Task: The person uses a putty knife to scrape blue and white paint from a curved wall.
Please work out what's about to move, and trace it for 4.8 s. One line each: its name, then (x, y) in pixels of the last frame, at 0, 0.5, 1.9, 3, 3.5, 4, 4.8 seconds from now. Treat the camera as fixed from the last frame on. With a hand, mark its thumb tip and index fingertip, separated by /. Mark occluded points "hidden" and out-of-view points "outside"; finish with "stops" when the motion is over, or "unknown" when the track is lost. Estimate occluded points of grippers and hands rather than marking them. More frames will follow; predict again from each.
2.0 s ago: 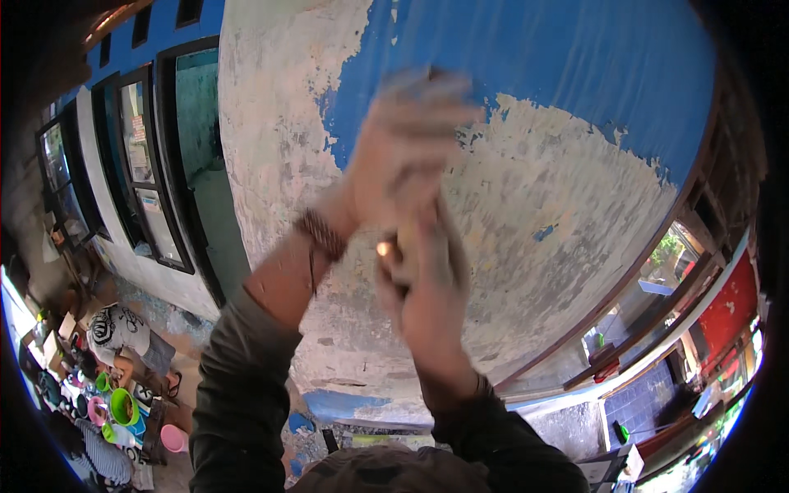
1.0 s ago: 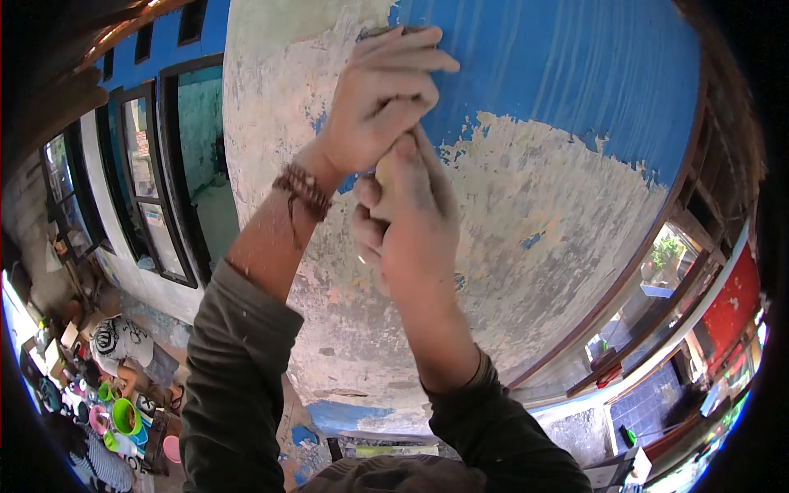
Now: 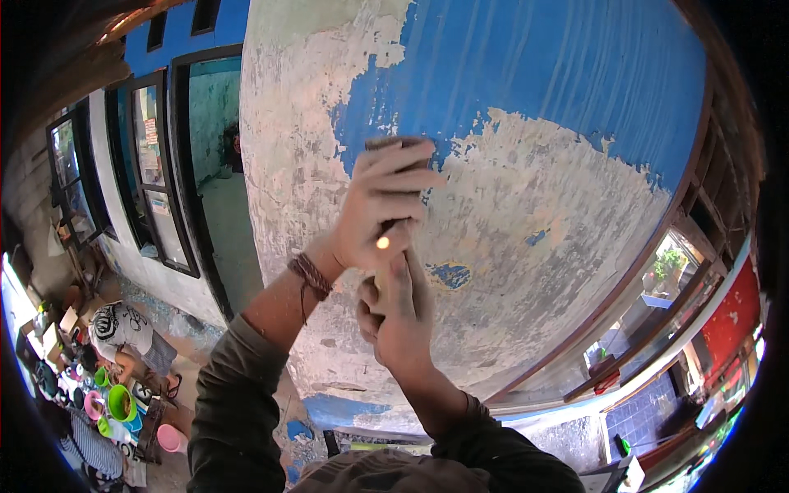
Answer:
putty knife with wooden handle: (392, 222) (400, 202) (381, 179) (385, 227) (378, 264) (378, 219) (386, 160)
left hand: (413, 211)/(405, 203) (412, 190)/(409, 178) (401, 183)/(394, 173) (393, 232)/(394, 227) (392, 268)/(387, 261) (387, 236)/(387, 227) (401, 168)/(389, 161)
right hand: (402, 237)/(384, 218) (403, 218)/(384, 199) (399, 209)/(379, 195) (400, 264)/(388, 245) (391, 288)/(377, 278) (394, 255)/(376, 248) (393, 198)/(379, 183)

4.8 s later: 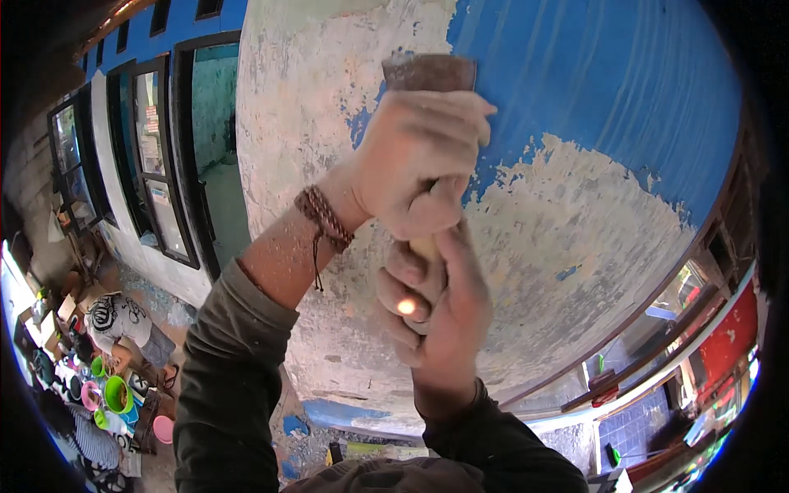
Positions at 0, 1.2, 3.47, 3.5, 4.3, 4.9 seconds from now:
putty knife with wooden handle: (427, 185) (424, 200) (405, 210) (404, 228) (405, 261) (390, 237)
left hand: (446, 199)/(430, 186) (432, 218)/(428, 209) (424, 227)/(410, 207) (424, 249)/(410, 228) (421, 264)/(415, 248) (404, 242)/(396, 230)
right hand: (433, 233)/(413, 207) (430, 251)/(411, 221) (409, 250)/(396, 224) (408, 267)/(395, 244) (410, 294)/(395, 267) (400, 271)/(383, 238)

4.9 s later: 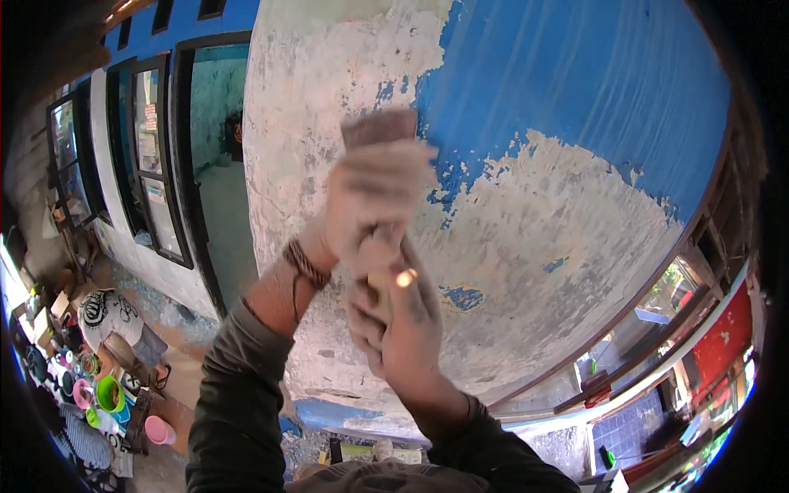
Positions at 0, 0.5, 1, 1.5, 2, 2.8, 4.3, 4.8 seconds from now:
putty knife with wooden handle: (383, 224) (396, 289) (413, 251) (406, 289) (428, 253) (436, 249) (451, 220) (447, 221)
left hand: (396, 229)/(389, 218) (413, 297)/(405, 281) (426, 269)/(421, 262) (418, 292)/(417, 285) (436, 276)/(430, 264) (450, 277)/(445, 257) (472, 215)/(460, 201) (467, 217)/(457, 201)
right hand: (393, 256)/(376, 228) (409, 305)/(392, 290) (421, 294)/(408, 276) (418, 312)/(404, 295) (434, 298)/(417, 279) (441, 288)/(420, 273) (463, 238)/(445, 209) (460, 238)/(439, 210)

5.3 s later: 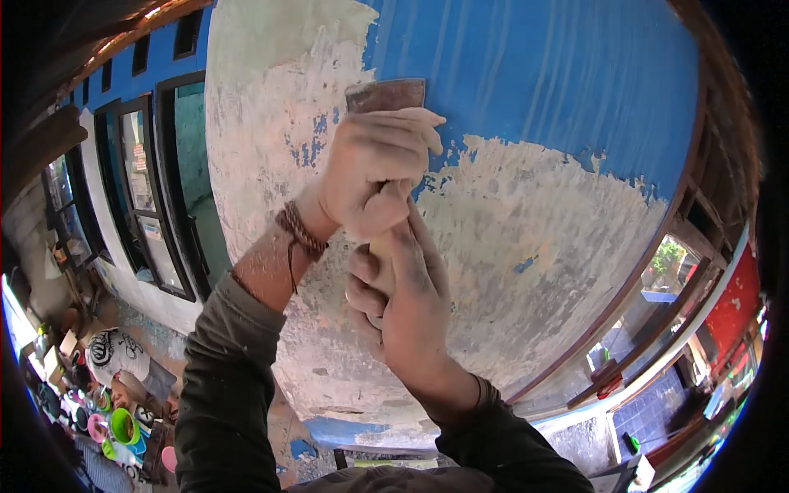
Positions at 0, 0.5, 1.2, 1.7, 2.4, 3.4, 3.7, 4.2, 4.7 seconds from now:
putty knife with wooden handle: (385, 197) (392, 248) (359, 252) (377, 368) (484, 377) (420, 327) (423, 334) (413, 276) (400, 309)
left hand: (397, 204)/(390, 192) (403, 255)/(396, 236) (369, 252)/(366, 241) (385, 379)/(382, 372) (437, 337)/(461, 310) (448, 333)/(433, 326) (439, 331)/(430, 330) (420, 290)/(417, 280) (405, 317)/(406, 304)
right hand: (398, 227)/(383, 200) (401, 272)/(388, 246) (364, 271)/(354, 242) (389, 389)/(380, 383) (468, 416)/(474, 388) (428, 349)/(409, 347) (433, 350)/(415, 339) (428, 307)/(406, 284) (413, 327)/(392, 308)

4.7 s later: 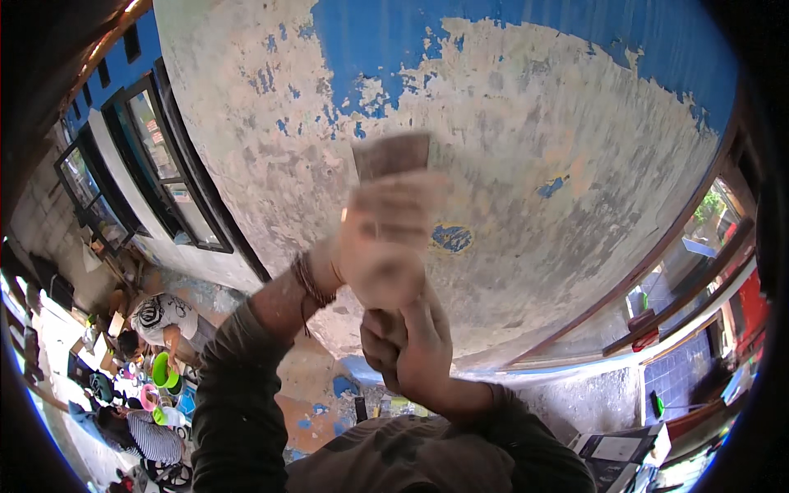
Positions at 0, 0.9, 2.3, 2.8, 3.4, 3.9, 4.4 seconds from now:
putty knife with wooden handle: (392, 240) (436, 330) (423, 279) (327, 239) (327, 240) (329, 233) (343, 215)
left hand: (398, 250)/(399, 234) (362, 156)/(350, 129) (389, 328)/(407, 313) (315, 292)/(319, 278) (312, 277)/(311, 282) (309, 265)/(307, 276) (325, 262)/(320, 267)
right hand: (407, 262)/(386, 239) (433, 362)/(427, 348) (409, 318)/(405, 300) (334, 255)/(306, 231) (291, 203)/(300, 202) (298, 187)/(310, 197) (311, 167)/(326, 179)

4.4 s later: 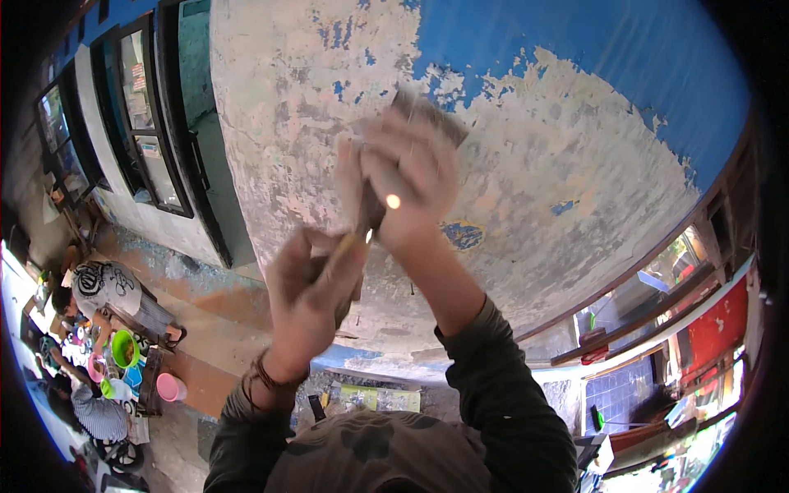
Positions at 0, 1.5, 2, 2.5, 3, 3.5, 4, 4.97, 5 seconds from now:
putty knife with wooden handle: (383, 200) (334, 208) (338, 222) (350, 177) (347, 159) (325, 140) (359, 228) (404, 196) (408, 183)
left hand: (358, 246)/(348, 252) (316, 250)/(311, 260) (320, 249)/(314, 261) (331, 218)/(329, 233) (324, 190)/(319, 208) (307, 185)/(300, 202) (340, 267)/(335, 269) (380, 234)/(368, 239) (383, 234)/(371, 238)
right hand: (353, 142)/(371, 159) (305, 160)/(319, 167) (305, 169)/(315, 172) (320, 127)/(336, 140) (313, 106)/(328, 104) (301, 105)/(317, 105) (330, 178)/(347, 193) (377, 144)/(398, 162) (379, 141)/(399, 159)

